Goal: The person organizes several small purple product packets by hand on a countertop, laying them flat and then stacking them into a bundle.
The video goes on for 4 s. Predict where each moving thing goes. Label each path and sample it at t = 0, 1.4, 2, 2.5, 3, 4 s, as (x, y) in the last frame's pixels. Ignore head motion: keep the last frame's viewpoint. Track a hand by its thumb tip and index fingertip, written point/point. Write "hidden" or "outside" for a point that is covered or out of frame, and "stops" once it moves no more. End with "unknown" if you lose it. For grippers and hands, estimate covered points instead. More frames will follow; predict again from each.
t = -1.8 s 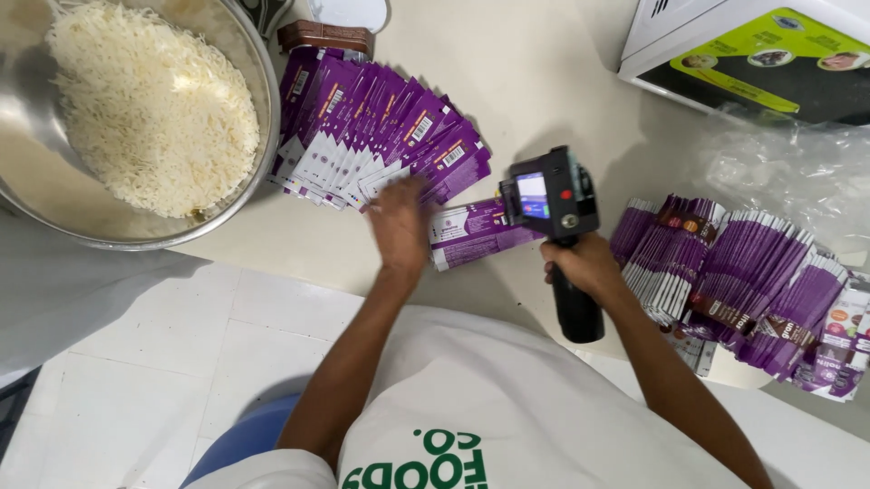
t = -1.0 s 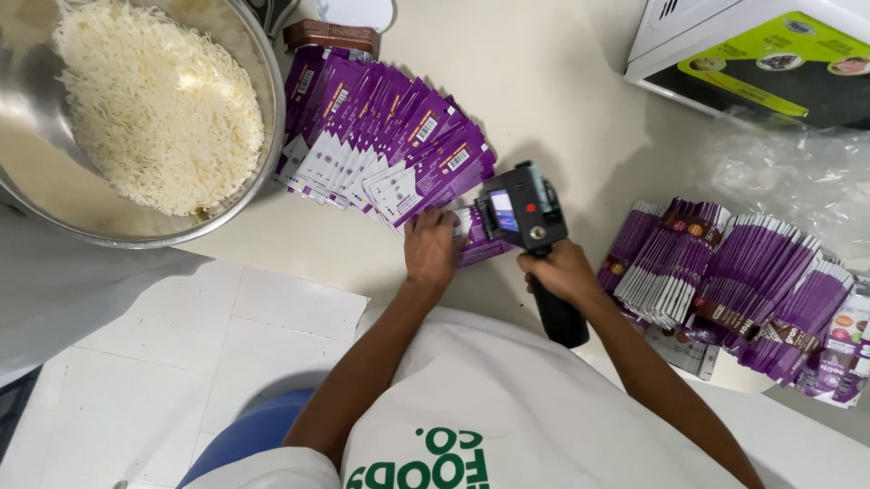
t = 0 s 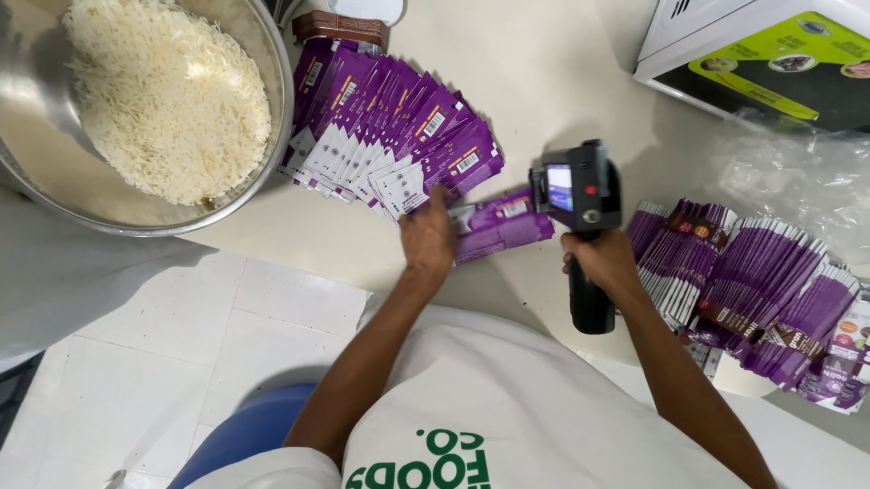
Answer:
black handheld inkjet printer: (586, 217) (548, 228) (605, 236) (546, 229) (586, 221) (531, 229)
left hand: (454, 228)/(448, 204) (466, 233)/(463, 215) (438, 168)/(445, 137) (469, 235)/(461, 216) (431, 195)/(418, 169) (466, 232)/(461, 215)
right hand: (557, 242)/(565, 251) (529, 251)/(535, 253) (577, 262)/(576, 268) (528, 257)/(532, 262) (554, 250)/(561, 258) (515, 256)/(520, 259)

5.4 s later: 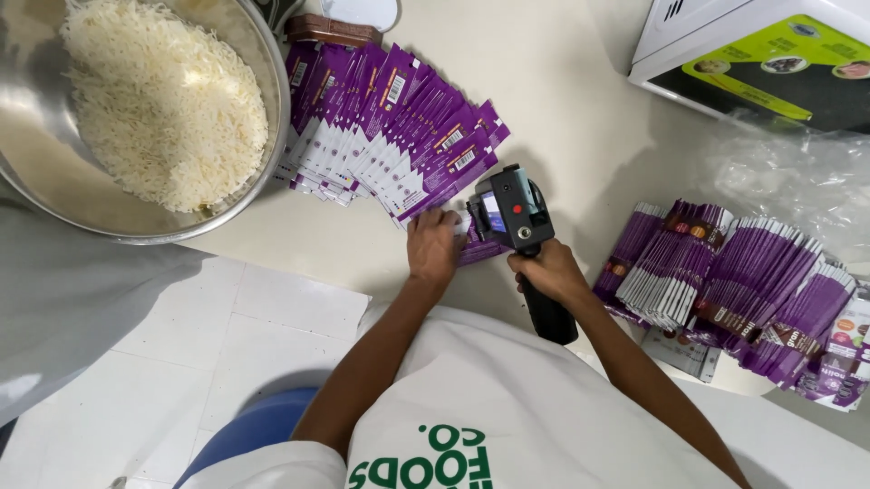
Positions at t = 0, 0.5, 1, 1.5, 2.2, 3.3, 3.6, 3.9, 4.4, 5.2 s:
black handheld inkjet printer: (523, 236) (562, 228) (580, 223) (548, 232) (562, 225) (529, 231) (577, 223) (588, 230) (524, 229) (526, 236)
large bunch of purple packets: (401, 133) (401, 133) (401, 133) (401, 133) (401, 133) (401, 133) (401, 133) (411, 126) (413, 116) (413, 116)
left hand: (463, 238)/(458, 226) (447, 210)/(439, 194) (448, 222)/(446, 215) (461, 241)/(458, 227) (458, 233)/(455, 216) (458, 231)/(460, 216) (457, 221)/(460, 211) (430, 178)/(434, 167) (461, 233)/(454, 218) (462, 238)/(453, 226)
right hand: (512, 265)/(515, 268) (542, 254)/(545, 260) (546, 248)/(560, 253) (531, 256)/(538, 259) (542, 247)/(550, 251) (510, 256)/(519, 259) (550, 251)/(552, 254) (561, 255)/(563, 257) (509, 256)/(515, 258) (510, 261)/(517, 263)

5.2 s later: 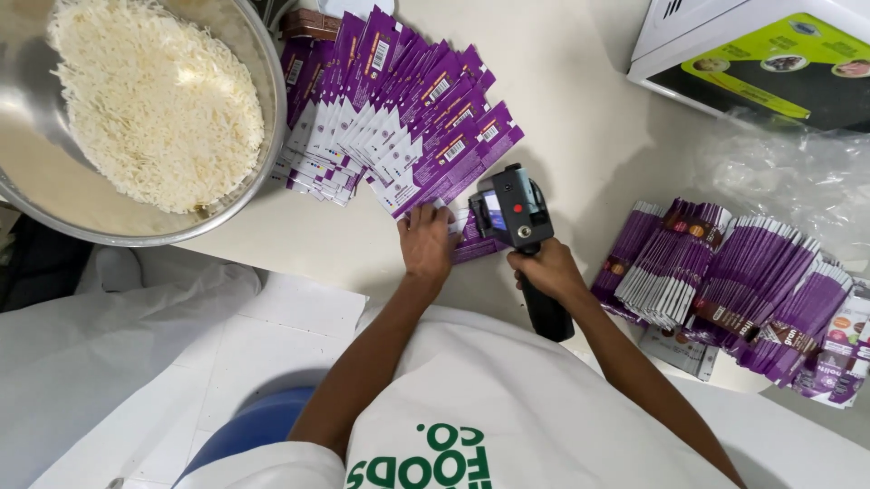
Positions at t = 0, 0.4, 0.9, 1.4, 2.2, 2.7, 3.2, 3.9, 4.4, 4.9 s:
black handheld inkjet printer: (525, 235) (559, 224) (568, 226) (573, 230) (571, 225) (560, 225) (526, 237) (538, 234) (527, 234) (560, 225)
left hand: (460, 237)/(451, 224) (421, 196)/(405, 179) (443, 224)/(441, 213) (460, 230)/(456, 211) (414, 202)/(405, 178) (454, 227)/(454, 214) (456, 236)/(450, 223) (454, 234)/(449, 217) (456, 229)/(452, 216) (435, 200)/(430, 184)
right hand: (509, 260)/(516, 262) (535, 250)/(543, 257) (541, 254)/(541, 249) (551, 258)/(547, 255) (545, 250)/(548, 259) (538, 244)/(545, 251) (508, 261)/(516, 267) (520, 256)/(526, 261) (509, 260)/(514, 264) (537, 250)/(541, 256)

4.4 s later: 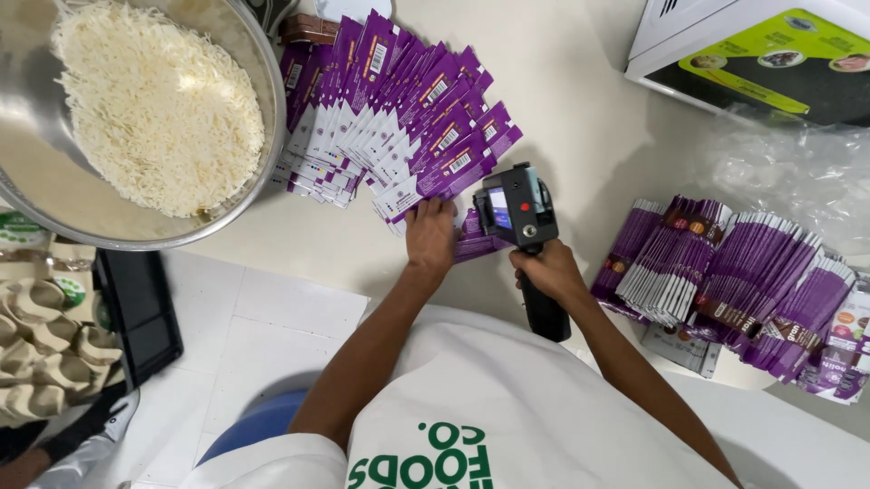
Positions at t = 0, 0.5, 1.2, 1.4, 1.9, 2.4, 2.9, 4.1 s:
black handheld inkjet printer: (527, 235) (560, 226) (549, 230) (523, 235) (537, 234) (575, 223) (548, 227) (589, 168)
large bunch of purple packets: (408, 115) (408, 115) (408, 115) (408, 115) (408, 115) (408, 115) (408, 115) (469, 143)
left hand: (457, 231)/(453, 217) (436, 202)/(431, 186) (439, 214)/(435, 196) (451, 232)/(447, 216) (451, 228)/(446, 211) (427, 214)/(420, 198) (452, 233)/(447, 215) (503, 161)/(429, 96)
right hand: (510, 260)/(514, 265) (537, 251)/(542, 256) (530, 254)/(537, 260) (510, 260)/(515, 266) (520, 258)/(528, 264) (554, 251)/(558, 255) (530, 252)/(539, 256) (488, 147)/(504, 125)

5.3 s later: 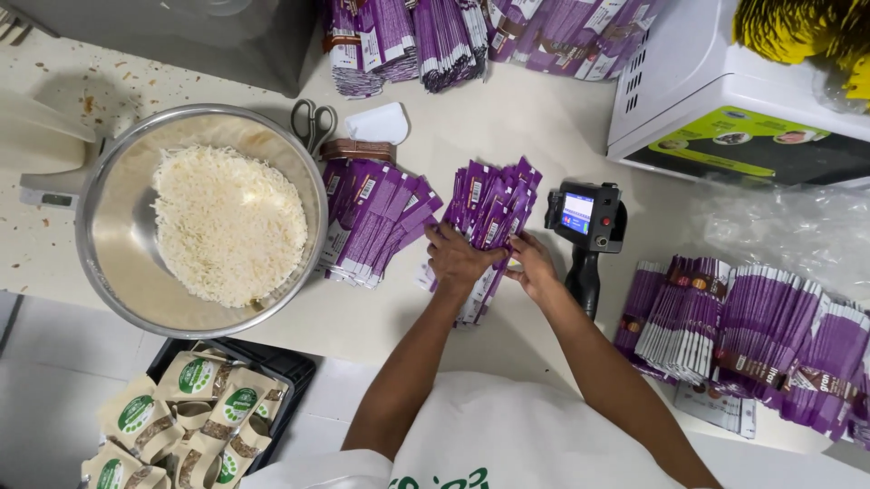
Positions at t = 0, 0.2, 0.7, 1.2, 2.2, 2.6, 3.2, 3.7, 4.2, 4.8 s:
large bunch of purple packets: (487, 231) (490, 230) (493, 247) (502, 264) (513, 280) (512, 291) (520, 309) (515, 275) (524, 280) (523, 276)
left hand: (513, 249)/(445, 226) (513, 245)/(445, 235) (507, 262)/(470, 255) (495, 320)/(493, 256) (501, 278)/(484, 171) (507, 314)/(506, 278) (559, 313)/(486, 243) (513, 335)/(506, 327) (360, 144)/(346, 121) (360, 148)/(358, 147)
right hand: (509, 233)/(516, 228) (509, 235)/(514, 229) (503, 252)/(513, 243) (499, 310)/(510, 260) (507, 288)/(519, 248) (518, 323)/(513, 299) (521, 279)/(518, 278) (469, 278)/(512, 248) (496, 270)/(512, 249) (493, 263)/(508, 242)

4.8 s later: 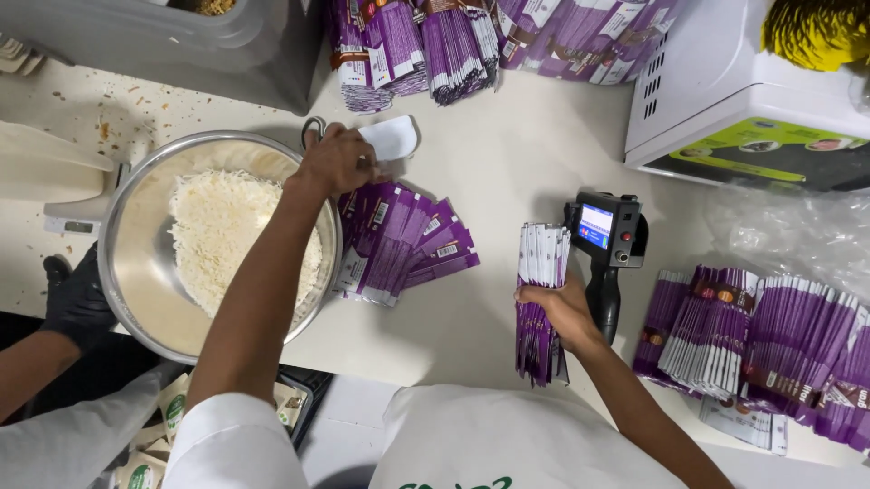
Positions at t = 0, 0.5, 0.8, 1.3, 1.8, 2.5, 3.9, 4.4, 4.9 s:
large bunch of purple packets: (542, 302) (514, 270) (529, 320) (521, 308) (526, 292) stops
small bunch of purple packets: (391, 240) (391, 240) (391, 240) (391, 240) (404, 238) (445, 258) (468, 250) (453, 283) (449, 276)
brown packet band: (374, 173) (485, 187) (515, 274) (525, 280) (529, 274) stops
left hand: (372, 171)/(369, 169) (472, 192)/(475, 200) (525, 288)/(524, 286) (515, 324)/(485, 261) (405, 207)/(338, 203) (461, 265)/(415, 235) (460, 244)/(431, 226) (464, 321)/(411, 230) (456, 273)/(433, 236)
right hand: (511, 293)/(526, 267) (491, 278)/(508, 242) (489, 307)/(511, 286) (527, 287)/(523, 283) (454, 286)/(466, 269) (455, 274)/(471, 251) (497, 238)/(495, 224) (472, 319)/(468, 244) (506, 251)/(490, 234)

